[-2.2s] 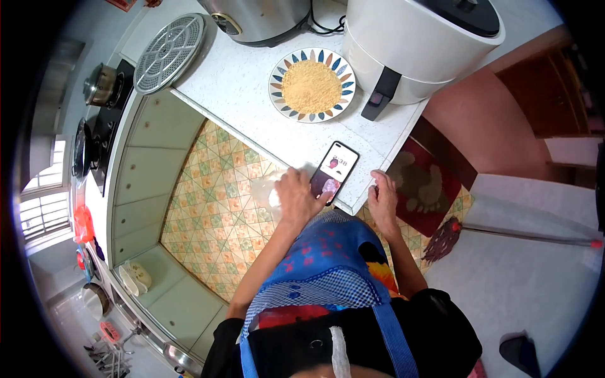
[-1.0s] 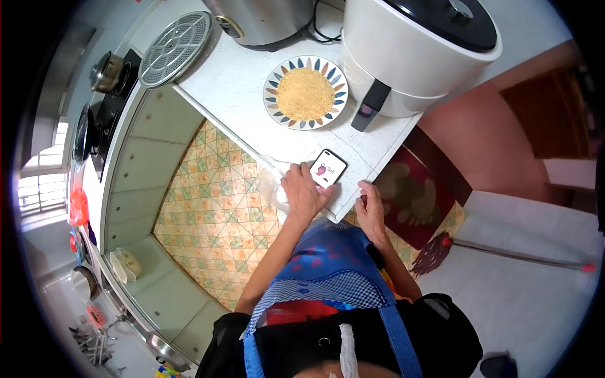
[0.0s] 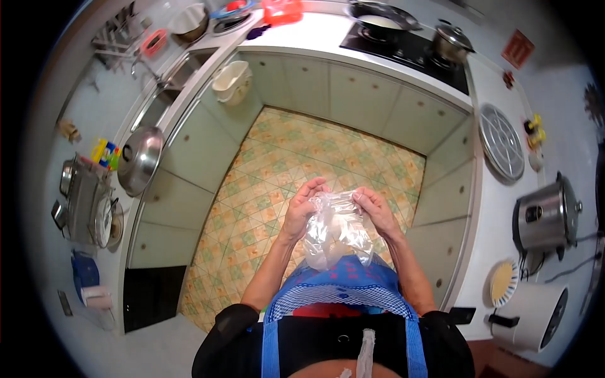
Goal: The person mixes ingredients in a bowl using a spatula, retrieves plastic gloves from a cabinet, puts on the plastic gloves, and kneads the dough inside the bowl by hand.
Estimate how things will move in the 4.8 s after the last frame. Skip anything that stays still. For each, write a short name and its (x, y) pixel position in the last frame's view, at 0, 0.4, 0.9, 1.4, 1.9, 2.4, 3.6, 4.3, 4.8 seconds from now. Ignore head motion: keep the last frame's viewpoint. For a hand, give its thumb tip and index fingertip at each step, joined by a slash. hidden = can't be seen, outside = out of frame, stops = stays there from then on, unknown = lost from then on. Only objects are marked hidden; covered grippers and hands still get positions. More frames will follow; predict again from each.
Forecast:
clear plastic glove: (337, 227) (254, 154) (157, 139) (100, 196) (93, 222) (86, 216) (84, 232) (87, 234) (93, 244)
clear plastic glove: (333, 229) (247, 163) (155, 144) (100, 199) (93, 225) (86, 219) (84, 235) (87, 236) (93, 245)
left hand: (316, 207)/(325, 181) (221, 178)/(225, 165) (140, 154)/(150, 151) (99, 212)/(101, 208) (93, 242)/(96, 239) (91, 240)/(92, 236) (86, 239)/(86, 236) (89, 230)/(89, 230) (89, 235)/(91, 235)
right hand: (355, 196)/(349, 202) (257, 112)/(259, 126) (145, 132)/(152, 131) (94, 153)/(93, 168) (91, 206)/(91, 206) (83, 196)/(84, 199) (80, 221)/(83, 223) (84, 223)/(85, 219) (94, 236)/(95, 231)

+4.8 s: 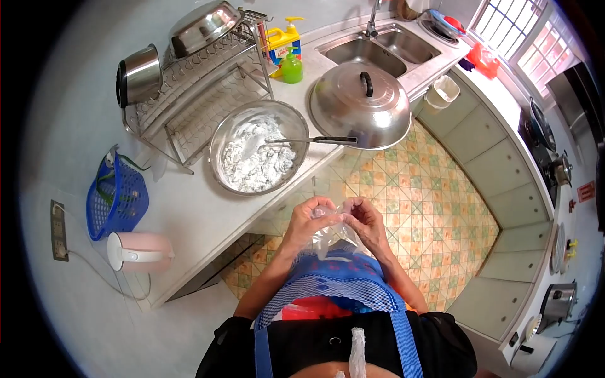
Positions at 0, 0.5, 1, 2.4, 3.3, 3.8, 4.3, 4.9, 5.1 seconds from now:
clear plastic glove: (333, 232) (332, 228) (337, 226) (326, 223) (355, 192) (373, 190) (378, 194) (373, 198) (372, 195)
clear plastic glove: (329, 234) (329, 232) (333, 232) (324, 232) (338, 216) (345, 208) (350, 217) (342, 216) (343, 216)
left hand: (336, 212)/(334, 212) (344, 218)/(337, 209) (335, 219)/(339, 217) (323, 210)/(322, 214) (351, 211)/(349, 211) (374, 227)/(374, 225) (380, 238)/(381, 236) (374, 237)/(373, 235) (374, 240)/(376, 236)
right hand: (344, 216)/(345, 205) (346, 219)/(346, 207) (345, 201)/(333, 187) (335, 211)/(336, 212) (352, 194)/(352, 177) (383, 174)/(368, 169) (397, 171)/(378, 176) (394, 180)/(368, 171) (398, 180)/(368, 164)

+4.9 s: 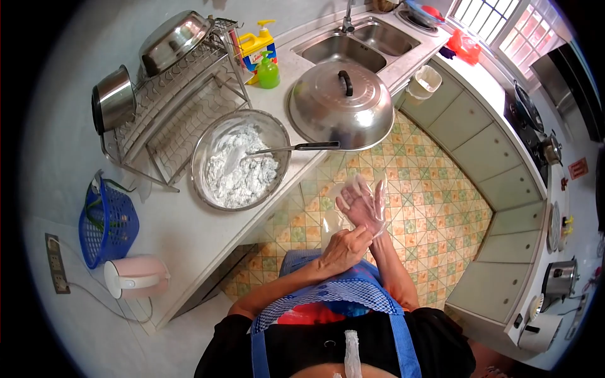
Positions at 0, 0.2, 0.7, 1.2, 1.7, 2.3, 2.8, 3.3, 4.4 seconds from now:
clear plastic glove: (363, 203) (362, 200) (361, 194) (379, 174) (373, 169) (375, 147) (373, 151) (394, 150) (410, 204)
clear plastic glove: (334, 225) (335, 224) (344, 230) (341, 211) (319, 192) (354, 247) (318, 168) (341, 178) (305, 170)
left hand: (367, 243)/(367, 241) (368, 245)/(369, 242) (374, 254)/(376, 249) (368, 233)/(364, 224) (358, 194)/(353, 176) (361, 217)/(364, 204) (362, 191)/(376, 176) (372, 217)/(380, 211) (290, 164)/(288, 139)
right hand: (383, 182)/(356, 176) (388, 183)/(356, 169) (386, 173)/(360, 155) (410, 143)/(383, 123) (407, 140)/(371, 118) (384, 117)/(374, 101) (350, 136)/(365, 108) (386, 122)/(392, 99) (393, 182)/(368, 170)

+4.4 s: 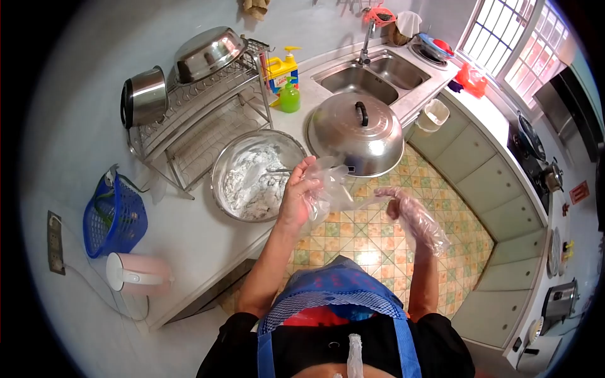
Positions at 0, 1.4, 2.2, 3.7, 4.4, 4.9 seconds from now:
clear plastic glove: (418, 219) (403, 229) (376, 239) (363, 257) (397, 223) (393, 228)
clear plastic glove: (328, 187) (356, 201) (337, 214) (314, 256) (326, 245) (347, 216)
left hand: (315, 180)/(314, 159) (333, 220)/(345, 213) (341, 214)/(341, 221) (306, 237)/(310, 237) (345, 231)/(342, 221) (334, 223)/(342, 193)
right hand: (404, 199)/(383, 190) (397, 203)/(393, 193) (356, 236)/(353, 215) (331, 239)/(332, 240) (354, 233)/(360, 210) (358, 216)/(358, 217)

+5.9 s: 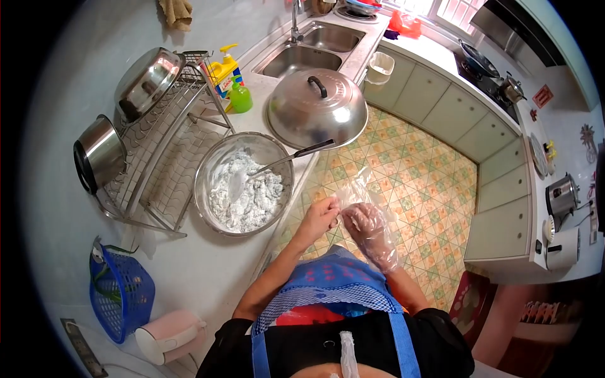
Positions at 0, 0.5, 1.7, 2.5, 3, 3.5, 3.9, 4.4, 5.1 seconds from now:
clear plastic glove: (372, 232) (371, 243) (366, 237) (369, 219) (362, 225) (364, 226) (363, 227) (364, 228) (359, 232)
clear plastic glove: (356, 194) (353, 197) (340, 194) (342, 179) (346, 197) (333, 178) (332, 181) (333, 177) (328, 182)
left hand: (337, 209)/(341, 204) (332, 210)/(340, 212) (335, 210)/(343, 198) (338, 200)/(342, 186) (327, 196)/(344, 194) (311, 180)/(328, 173) (314, 180)/(335, 175) (309, 176)/(331, 162) (300, 175)/(328, 158)
right hand: (349, 215)/(350, 214) (345, 229)/(346, 225) (342, 226)/(342, 221) (347, 206)/(347, 198) (336, 214)/(339, 207) (345, 212)/(344, 206) (338, 214)/(338, 209) (334, 218)/(335, 212) (330, 225)/(331, 218)

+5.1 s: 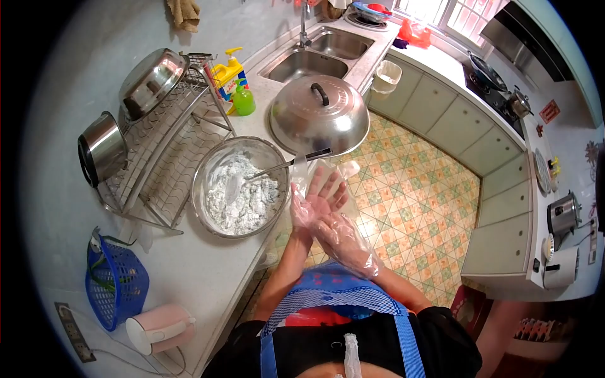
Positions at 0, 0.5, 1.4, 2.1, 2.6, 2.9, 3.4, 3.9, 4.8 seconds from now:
clear plastic glove: (346, 243) (372, 207) (365, 225) (325, 218) (325, 223) (327, 228) (326, 225) (350, 221) (334, 226)
clear plastic glove: (320, 192) (307, 211) (298, 186) (299, 169) (298, 178) (295, 178) (298, 174) (302, 171) (276, 158)
left hand: (292, 183)/(321, 168) (282, 189)/(320, 176) (265, 171)/(307, 151) (297, 162)/(308, 151) (271, 167)/(304, 156) (266, 169)/(297, 149) (264, 165)/(295, 143) (316, 155)/(300, 140) (270, 132)/(265, 131)
right hand: (318, 234)/(318, 227) (355, 176)/(337, 179) (318, 216)/(330, 179) (296, 205)/(293, 200) (291, 213)/(291, 206) (295, 219)/(295, 213) (296, 215)/(293, 207) (309, 209)/(311, 187) (300, 211)/(297, 192)

